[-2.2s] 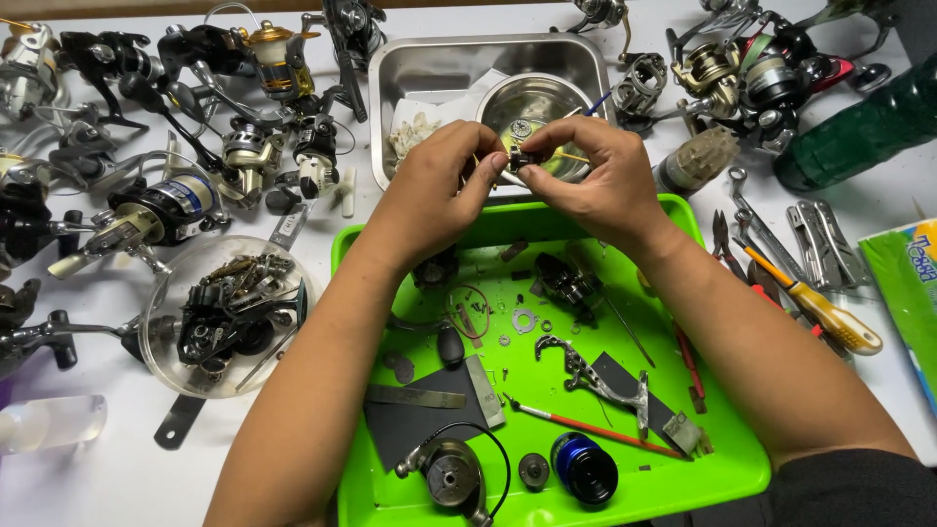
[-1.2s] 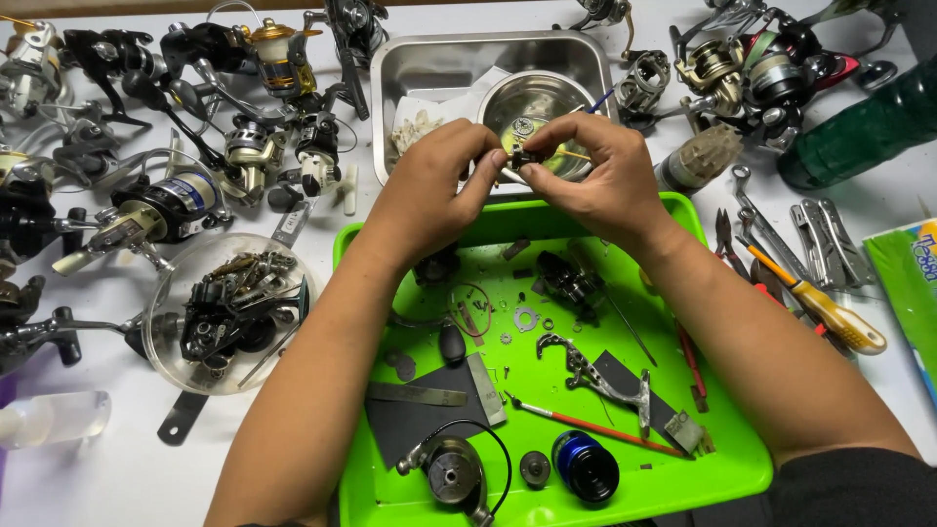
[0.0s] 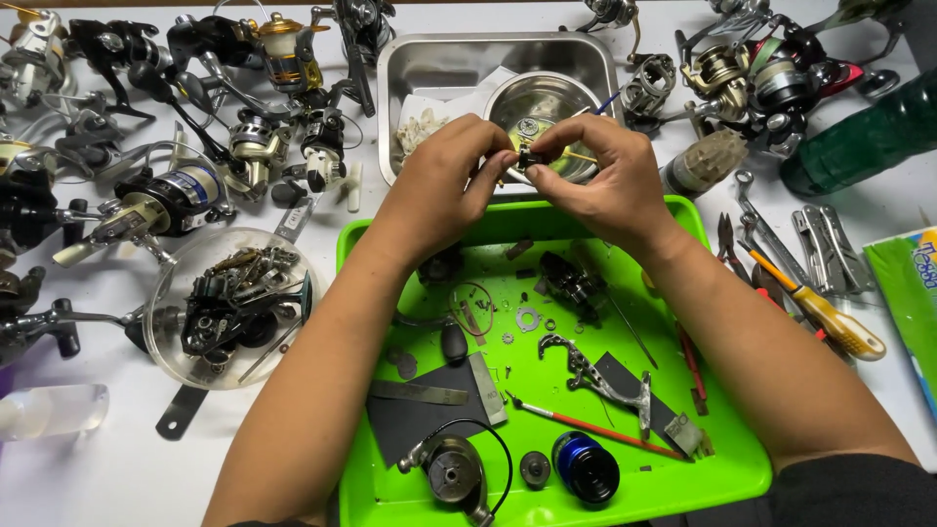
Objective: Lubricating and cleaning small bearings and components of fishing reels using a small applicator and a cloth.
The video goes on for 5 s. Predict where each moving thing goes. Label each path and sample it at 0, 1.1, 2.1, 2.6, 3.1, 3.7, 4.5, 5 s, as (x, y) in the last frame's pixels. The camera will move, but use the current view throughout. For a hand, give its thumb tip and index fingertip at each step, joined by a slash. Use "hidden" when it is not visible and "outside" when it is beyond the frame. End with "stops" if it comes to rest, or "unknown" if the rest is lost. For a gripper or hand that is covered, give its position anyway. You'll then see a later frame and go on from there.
small metal pinion and bearing assembly: (526, 158) (524, 156) (526, 152) (525, 153) (527, 154) (527, 114) (527, 122) (527, 112)
thin blue applicator brush: (602, 107) (602, 107) (602, 107) (602, 107) (602, 107) (602, 107) (576, 135) (561, 129)
left hand: (507, 152)/(509, 162) (506, 147)/(506, 159) (510, 148)/(512, 158) (512, 153)/(512, 158) (510, 150)/(514, 155) (514, 115)/(508, 114) (521, 121)/(523, 113) (522, 114)/(522, 104)
right hand: (525, 169)/(529, 146) (527, 168)/(534, 146) (529, 168)/(534, 144) (527, 166)/(531, 145) (525, 167)/(530, 146) (582, 101)/(580, 85) (605, 122)/(601, 115) (558, 118)/(554, 120)

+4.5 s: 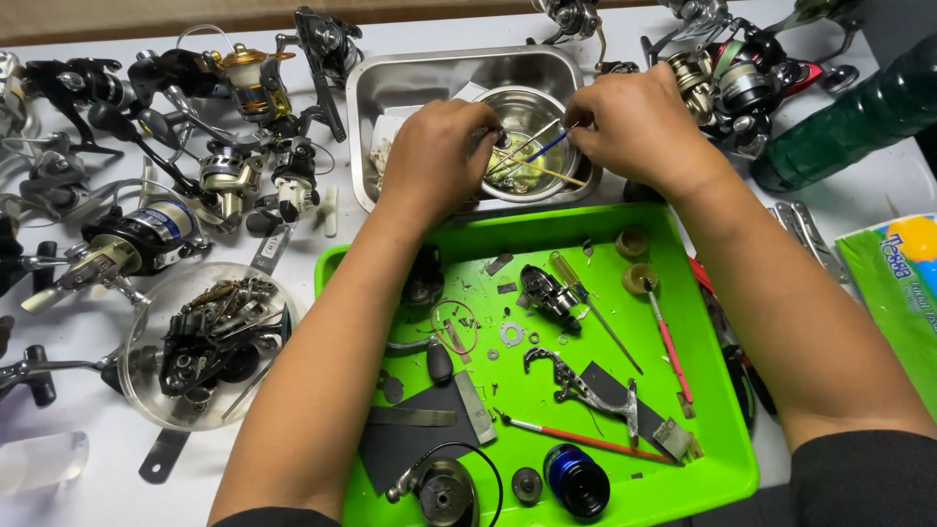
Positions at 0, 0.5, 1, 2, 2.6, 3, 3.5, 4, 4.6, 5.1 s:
thin blue applicator brush: (548, 146) (535, 144) (583, 93) (566, 118) (584, 98) (540, 138) (575, 106) (582, 98) (539, 136) (571, 100)
right hand: (576, 132)/(571, 125) (527, 133)/(524, 135) (575, 85)/(568, 89) (563, 111)/(557, 114) (592, 88)/(582, 90) (543, 132)/(541, 136) (583, 96)/(575, 95) (590, 92)/(582, 92) (545, 129)/(545, 131) (587, 100)/(585, 96)

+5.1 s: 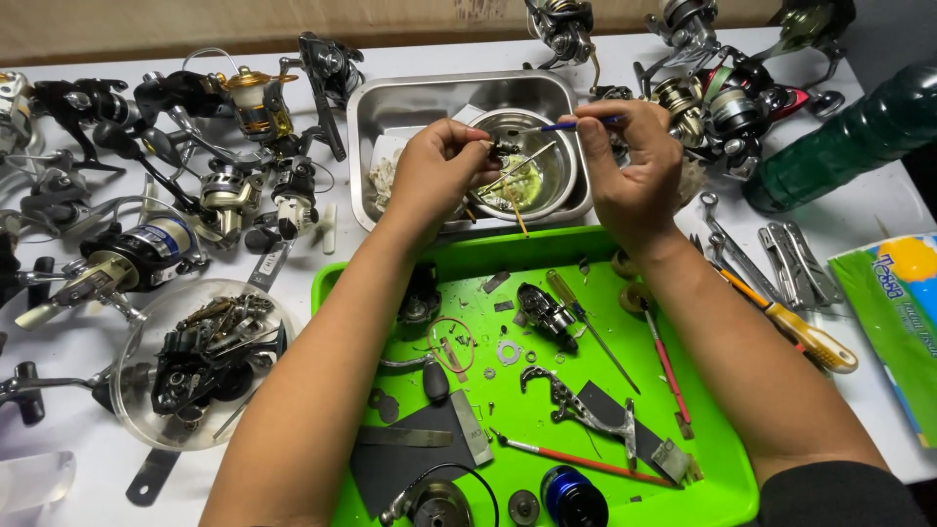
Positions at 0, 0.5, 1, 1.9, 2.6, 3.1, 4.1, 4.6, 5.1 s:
small metal pinion and bearing assembly: (502, 151) (500, 151) (494, 145) (489, 145) (519, 151) (494, 139) (397, 93) (401, 83) (405, 73)
thin blue applicator brush: (567, 124) (553, 149) (565, 132) (531, 158) stops
white tissue cloth: (461, 116) (461, 116) (461, 116) (461, 116) (461, 116) (461, 116) (426, 143) (440, 89) hidden
left hand: (484, 142)/(484, 143) (488, 139)/(488, 146) (484, 136)/(483, 146) (480, 133)/(481, 141) (508, 144)/(509, 146) (480, 130)/(486, 130) (375, 71)/(378, 75) (378, 68)/(383, 69) (382, 54)/(388, 56)
right hand: (583, 123)/(581, 120) (567, 141)/(564, 145) (585, 125)/(578, 128) (555, 148)/(551, 125) (519, 161)/(529, 147) (515, 166)/(525, 143) (422, 98)/(434, 89) (444, 49)/(425, 46) unknown

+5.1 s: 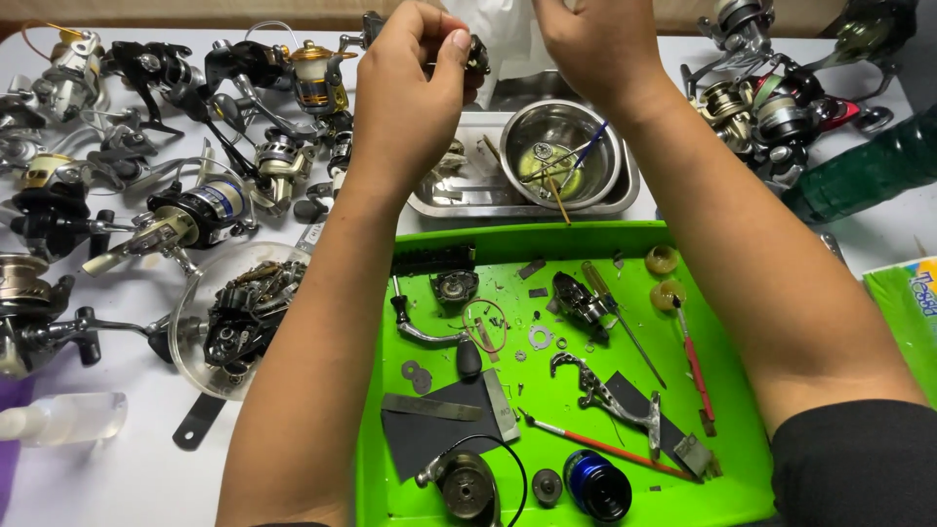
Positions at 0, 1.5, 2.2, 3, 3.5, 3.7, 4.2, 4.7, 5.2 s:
small metal pinion and bearing assembly: (477, 59) (551, 176) (529, 178) (542, 163) (536, 168) (530, 165) (523, 177) (535, 174) (538, 180)
white tissue cloth: hidden (554, 154) (535, 173) (534, 178) (532, 195) (530, 199) (529, 200) (534, 183) (545, 168)
left hand: (459, 38)/(463, 40) (541, 164)/(548, 159) (519, 170)/(527, 167) (550, 202)/(534, 144) (533, 200)/(529, 158) (539, 197)/(526, 151) (536, 196)/(529, 166) (540, 194)/(535, 160) (528, 206)/(542, 160)

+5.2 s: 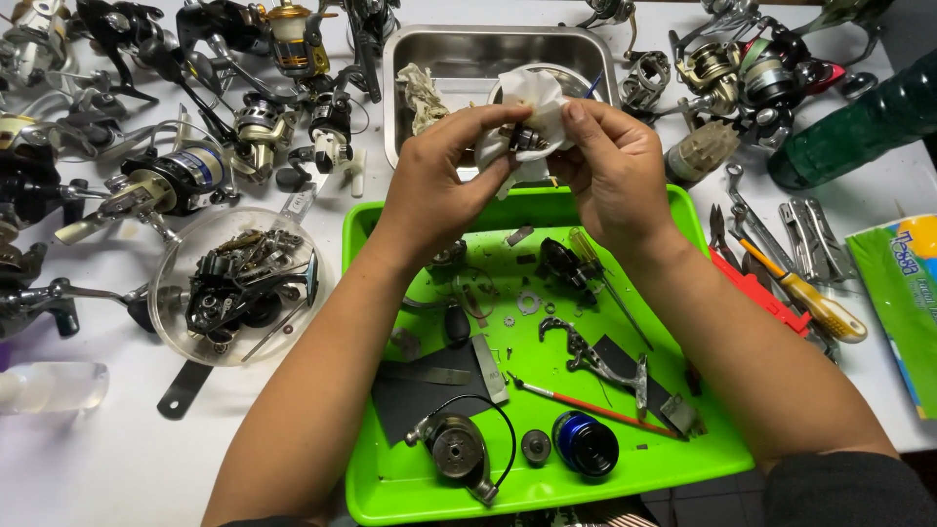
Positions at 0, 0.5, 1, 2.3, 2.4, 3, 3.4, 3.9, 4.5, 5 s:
small metal pinion and bearing assembly: (524, 138) (531, 141) (535, 137) (518, 124) (518, 129) (525, 143) (524, 153) (523, 158) (515, 141) (534, 139)
white tissue cloth: (530, 120) (531, 111) (532, 108) (532, 171) (523, 185) (525, 196) (525, 208) (530, 229) (537, 209) (540, 221)
left hand: (514, 164)/(527, 113) (520, 166)/(531, 123) (524, 155)/(531, 117) (495, 132)/(498, 117) (500, 135)/(502, 122) (505, 137)/(512, 132) (501, 140)/(521, 152) (499, 144)/(511, 183) (493, 137)/(513, 167) (513, 128)/(536, 166)
right hand: (572, 112)/(553, 105) (580, 106)/(564, 100) (581, 109)/(564, 108) (567, 135)/(560, 112) (560, 148)/(545, 122) (544, 146)/(539, 133) (541, 155)/(539, 144) (535, 166)/(528, 142) (555, 137)/(550, 129) (555, 143)/(567, 140)

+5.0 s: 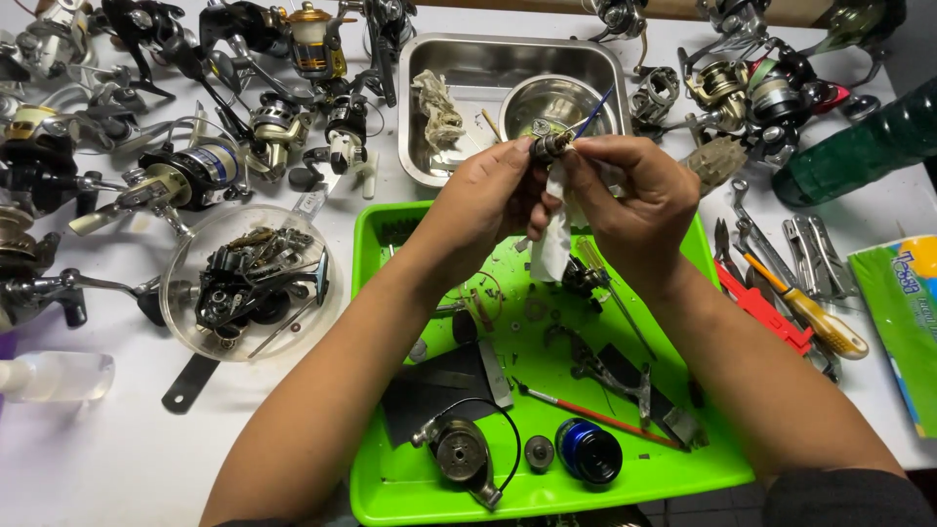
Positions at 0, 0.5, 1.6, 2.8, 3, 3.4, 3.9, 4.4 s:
small metal pinion and bearing assembly: (550, 146) (543, 142) (542, 159) (526, 166) (520, 163) (536, 158) stops
left hand: (530, 135)/(550, 173) (519, 137)/(538, 162) (525, 141)/(527, 154) (517, 145)/(509, 175) (510, 138)/(504, 175) (525, 155)/(518, 154) (537, 167)/(545, 134) (533, 162)/(539, 141)
right hand: (571, 151)/(582, 148) (555, 159)/(565, 142) (567, 159)/(563, 144) (532, 176)/(540, 170) (527, 172)/(532, 173) (539, 171)/(554, 155) (544, 170)/(560, 146) (539, 168)/(553, 158)

